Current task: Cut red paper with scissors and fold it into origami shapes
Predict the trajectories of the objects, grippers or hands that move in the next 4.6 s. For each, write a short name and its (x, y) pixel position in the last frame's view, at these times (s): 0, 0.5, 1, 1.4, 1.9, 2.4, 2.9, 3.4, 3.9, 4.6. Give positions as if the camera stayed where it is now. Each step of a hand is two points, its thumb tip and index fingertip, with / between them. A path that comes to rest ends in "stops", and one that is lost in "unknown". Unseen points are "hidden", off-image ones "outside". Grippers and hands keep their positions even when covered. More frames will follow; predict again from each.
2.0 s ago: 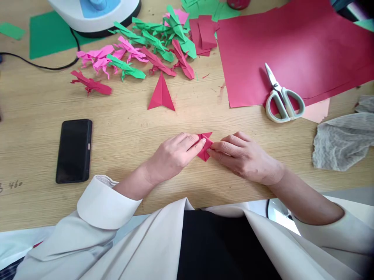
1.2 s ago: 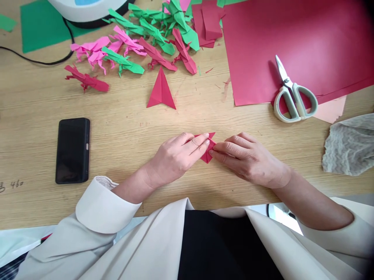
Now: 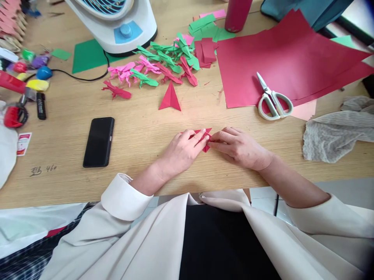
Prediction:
left hand: (198, 147)/(209, 137) (197, 149)/(209, 137) (201, 154)/(209, 139) (201, 156)/(208, 142) (201, 157)/(207, 142) (201, 153)/(206, 143) (203, 154)/(207, 142) (202, 154)/(207, 141) (201, 155)/(208, 141) (196, 158)/(208, 149)
right hand: (218, 150)/(207, 147) (218, 150)/(207, 147) (221, 145)/(209, 144) (222, 139)/(208, 136) (222, 138)/(208, 136) (219, 138)/(205, 134) (222, 140)/(208, 137) (227, 144)/(214, 143) (224, 140)/(211, 137) (219, 142)/(205, 140)

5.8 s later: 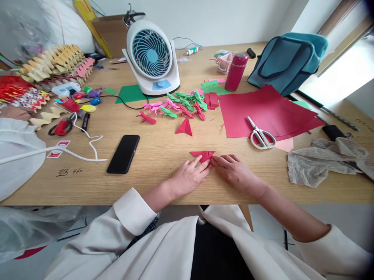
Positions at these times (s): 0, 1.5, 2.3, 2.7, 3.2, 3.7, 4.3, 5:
partly folded red origami paper: (204, 156) (205, 144) (198, 137) (198, 139) (201, 147) (204, 152) stops
left hand: (206, 178)/(212, 167) (189, 129)/(187, 143) (205, 142)/(203, 140) (203, 145)/(201, 145) (206, 149)/(203, 146) (205, 152)/(204, 142) (204, 152)/(204, 149) (198, 149)/(198, 149)
right hand: (220, 171)/(210, 164) (210, 141)/(213, 134) (203, 143)/(208, 131) (214, 138)/(214, 136) (206, 145)/(208, 147) (207, 147)/(206, 148) (210, 153)/(206, 151) (211, 156)/(205, 153)

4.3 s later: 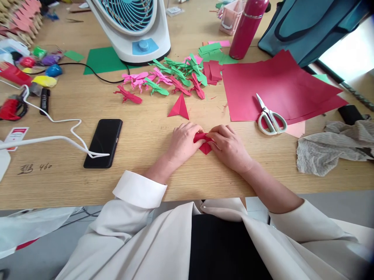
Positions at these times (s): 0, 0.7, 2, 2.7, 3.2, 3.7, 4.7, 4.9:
left hand: (204, 139)/(203, 136) (196, 136)/(196, 136) (193, 133)/(193, 137) (191, 133)/(189, 138) stops

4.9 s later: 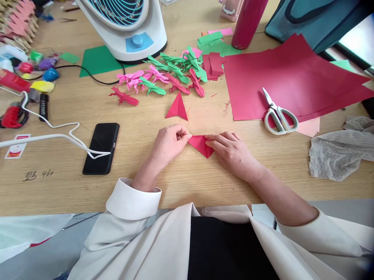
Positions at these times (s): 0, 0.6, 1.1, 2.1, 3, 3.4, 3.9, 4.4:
partly folded red origami paper: (202, 145) (204, 143) (206, 145) (207, 145) (210, 147) stops
left hand: (190, 136)/(188, 139) (200, 142)/(196, 135) (202, 140)/(203, 135) (201, 143)/(206, 143) (201, 149)/(209, 146) stops
right hand: (215, 149)/(206, 146) (216, 150)/(205, 144) (215, 150)/(206, 146) (215, 149)/(206, 144) (218, 146)/(208, 144) (218, 148)/(208, 145) (220, 157)/(208, 150) (220, 160)/(207, 152)

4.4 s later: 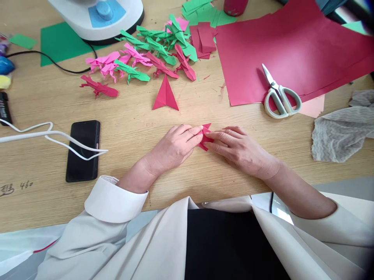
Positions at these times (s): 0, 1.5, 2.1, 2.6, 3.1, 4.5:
left hand: (193, 144)/(205, 136) (196, 142)/(203, 131) (195, 146)/(202, 134) (195, 147)/(202, 134) (192, 151)/(201, 137) (192, 152)/(202, 133)
right hand: (217, 152)/(202, 145) (217, 151)/(203, 147) (215, 150)/(204, 148) (216, 149)/(204, 147) (216, 139)/(202, 130) (217, 135)/(197, 129)

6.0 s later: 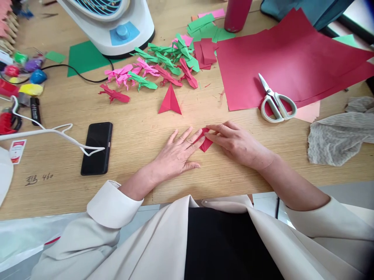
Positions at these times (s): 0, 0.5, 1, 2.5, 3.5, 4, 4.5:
partly folded red origami paper: (205, 140) (204, 139) (204, 139) (201, 133) (201, 126) (202, 122) (204, 121)
left hand: (200, 166)/(207, 140) (202, 169)/(206, 138) (201, 170)/(206, 144) (203, 129)/(198, 135) (200, 130)/(197, 136) (198, 128)/(197, 133) (200, 131)/(193, 137)
right hand: (218, 142)/(203, 136) (219, 142)/(203, 135) (218, 142)/(204, 135) (201, 127)/(205, 126) (205, 115)/(212, 119) (198, 120)/(204, 123) (197, 124)/(198, 126)

